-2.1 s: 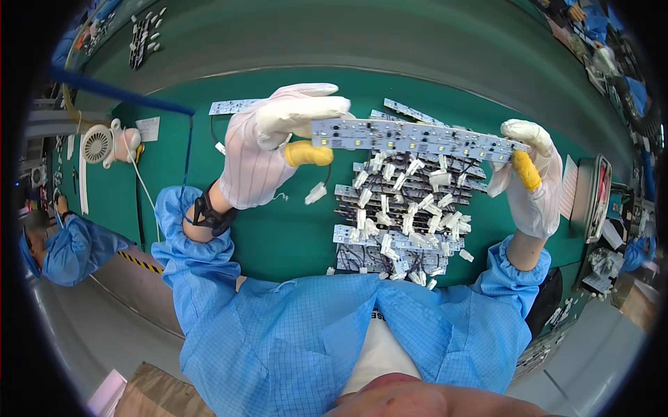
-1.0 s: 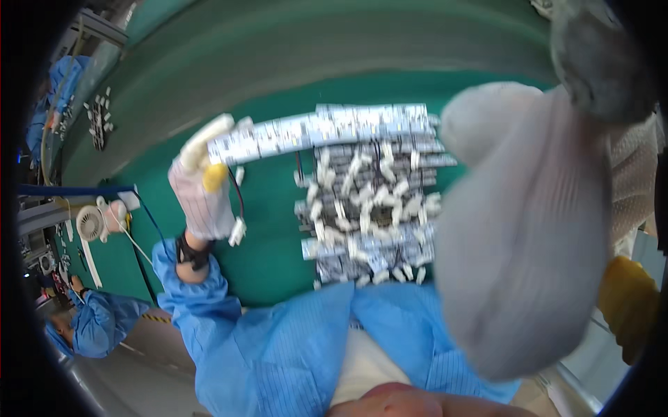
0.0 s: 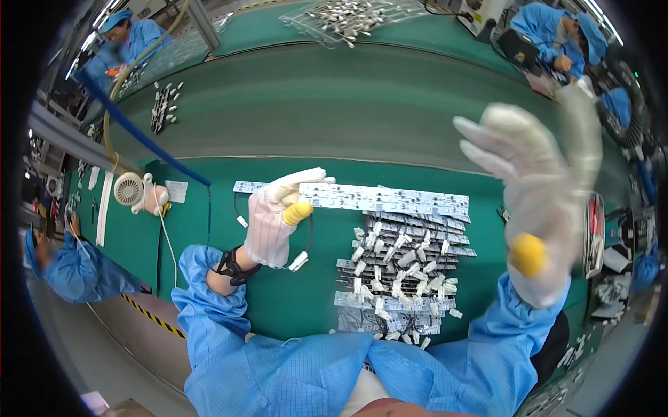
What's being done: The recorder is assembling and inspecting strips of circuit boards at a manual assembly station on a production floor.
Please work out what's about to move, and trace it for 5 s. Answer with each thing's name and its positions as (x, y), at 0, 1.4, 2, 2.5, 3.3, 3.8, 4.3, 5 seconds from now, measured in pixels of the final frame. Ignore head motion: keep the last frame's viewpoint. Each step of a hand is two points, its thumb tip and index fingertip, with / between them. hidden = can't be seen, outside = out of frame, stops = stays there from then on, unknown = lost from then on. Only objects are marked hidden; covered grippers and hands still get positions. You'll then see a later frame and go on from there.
LED circuit board strip with wired connectors: (384, 199) (414, 219) (394, 219) (395, 213) (395, 214) (399, 215) (388, 220) (395, 212)
left hand: (312, 201)/(316, 173) (326, 209)/(328, 179) (341, 242)/(338, 195) (328, 212)/(324, 181) (332, 203)/(332, 176) (324, 191)/(321, 165) (329, 239)/(338, 193) (307, 196)/(320, 181)
right hand: (538, 234)/(561, 83) (485, 247)/(469, 213) (487, 226)/(470, 197) (493, 228)/(469, 204) (487, 238)/(468, 207) (477, 252)/(455, 213) (471, 210)/(456, 191) (493, 229)/(457, 222)

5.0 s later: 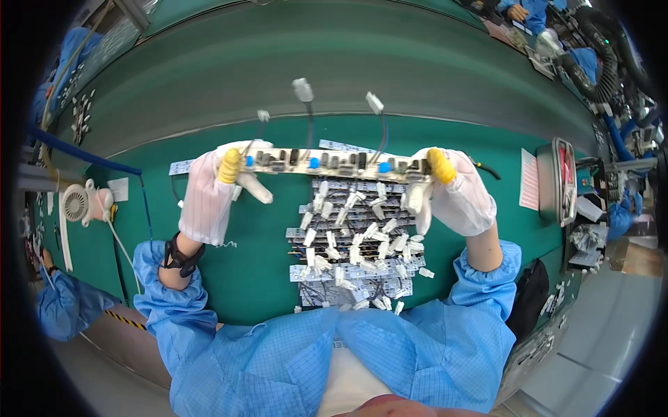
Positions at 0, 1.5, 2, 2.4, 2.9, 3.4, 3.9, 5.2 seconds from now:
LED circuit board strip with wired connectors: (334, 163) (215, 149) stops
LED circuit board strip with wired connectors: (357, 149) (343, 179) (351, 176) (339, 178) (344, 173) (344, 179) (334, 164) (334, 163)
left hand: (241, 160)/(254, 142) (289, 206)/(300, 164) (281, 202)/(274, 157) (258, 177)/(259, 140) (251, 170)/(261, 138) (273, 218)/(276, 165) (260, 175)/(261, 140) (261, 171)/(263, 129)
right hand: (456, 173)/(412, 168) (425, 165)/(412, 149) (450, 163)/(434, 140) (437, 195)/(426, 163) (450, 197)/(420, 164) (454, 175)/(426, 143) (447, 170)/(423, 146) (462, 189)/(421, 140)

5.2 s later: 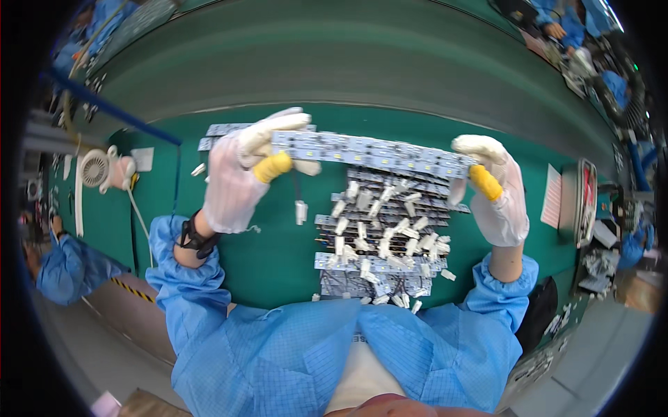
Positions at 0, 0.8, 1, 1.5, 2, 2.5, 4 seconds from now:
LED circuit board strip with wired connectors: (374, 153) (371, 157) (360, 154) (376, 141) (265, 121) stops
left hand: (298, 153)/(301, 112) (276, 137)/(287, 119) (275, 122)/(294, 123) (283, 147)/(291, 122) (215, 117)/(216, 100) (245, 134)/(258, 102) (312, 190)/(310, 135)
right hand: (497, 193)/(458, 141) (481, 193)/(450, 168) (485, 183)/(457, 172) (480, 156)/(448, 148) (449, 164)/(442, 160) (444, 170)/(436, 163) (481, 157)/(461, 144)

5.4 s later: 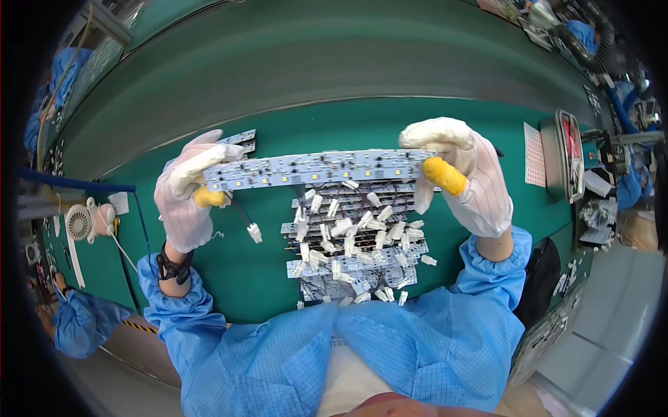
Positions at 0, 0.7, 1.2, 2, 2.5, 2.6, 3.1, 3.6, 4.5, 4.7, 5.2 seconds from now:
LED circuit board strip with wired connectors: (318, 168) (318, 164) (309, 160) (308, 158) (306, 155) (307, 156) (304, 168) (302, 156) (318, 153) (311, 155) (232, 131)
left hand: (231, 193)/(227, 152) (224, 177)/(223, 144) (237, 195)/(231, 152) (234, 195)/(230, 145) (222, 163)/(225, 130) (222, 159)/(225, 128) (219, 153)/(227, 130) (217, 186)/(225, 139) (220, 157)/(236, 141) (209, 168)/(227, 151) (176, 138)/(190, 134)
right hand: (427, 165)/(409, 137) (434, 176)/(407, 134) (452, 162)/(411, 115) (436, 152)/(405, 119) (433, 175)/(403, 128) (438, 189)/(400, 135) (414, 200)/(382, 150) (444, 163)/(399, 120) (443, 161)/(400, 151) (447, 153)/(401, 142) (395, 161)/(387, 134)

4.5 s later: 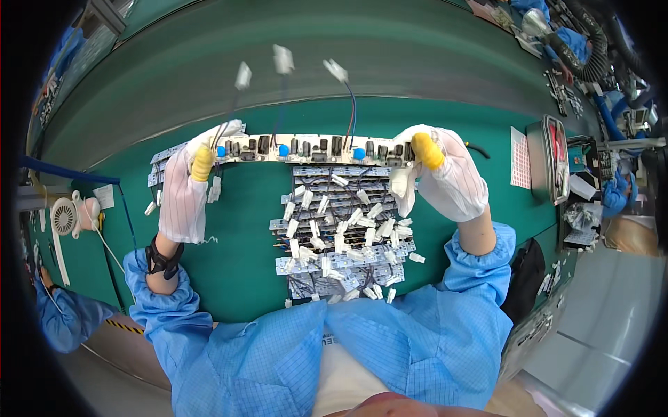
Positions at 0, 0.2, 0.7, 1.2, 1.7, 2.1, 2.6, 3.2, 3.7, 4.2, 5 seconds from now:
LED circuit board strip with wired connectors: (315, 149) (309, 151) (227, 125) (199, 134) stops
LED circuit board strip with wired connectors: (347, 170) (347, 170) (347, 170) (327, 150) (324, 162) (317, 166) (311, 168) (315, 161) (309, 159) (307, 156) (307, 152)
left hand: (215, 150)/(231, 134) (204, 161)/(221, 145) (169, 129)/(183, 126) (188, 158)/(267, 135) (253, 201)/(265, 162) (258, 209)/(246, 159) (235, 190)/(233, 151) (215, 159)/(227, 129) (224, 180)/(221, 133) (236, 192)/(231, 143) (229, 180)/(228, 133)
right hand: (441, 161)/(398, 150) (445, 154)/(397, 142) (389, 161)/(382, 134) (393, 156)/(387, 142) (407, 148)/(396, 124) (438, 143)/(412, 114) (437, 164)/(414, 136) (432, 181)/(399, 151) (433, 173)/(407, 129) (423, 155)/(401, 125) (428, 161)/(401, 126)

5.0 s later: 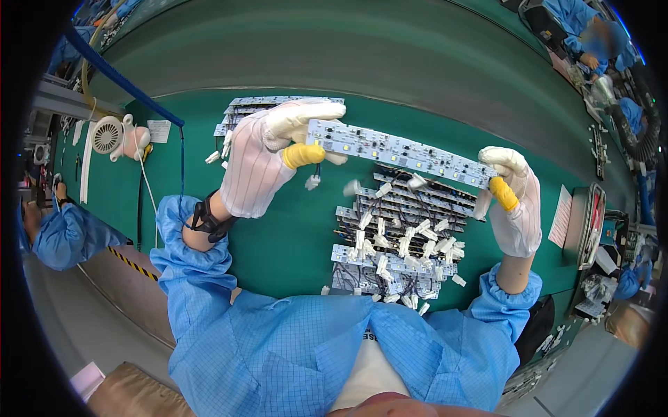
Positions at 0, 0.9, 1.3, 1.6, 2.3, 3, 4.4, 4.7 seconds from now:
LED circuit board strip with wired connectors: (405, 152) (410, 155) (400, 158) (411, 148) (400, 149) (276, 112) stops
LED circuit board strip with wired connectors: hidden hidden hidden (424, 179) (424, 179) (424, 179) (413, 162) (418, 170)
left hand: (330, 153)/(332, 108) (317, 118)/(320, 92) (324, 169)/(337, 113) (320, 138)/(337, 124) (315, 121)/(330, 110) (270, 94)/(285, 79) (348, 184)/(359, 135) (342, 196)/(353, 144)
right hand: (507, 194)/(485, 156) (503, 207)/(473, 161) (502, 176)/(476, 148) (513, 193)/(478, 160) (492, 193)/(466, 161) (466, 175)/(463, 150) (495, 166)/(478, 155) (507, 171)/(490, 151)

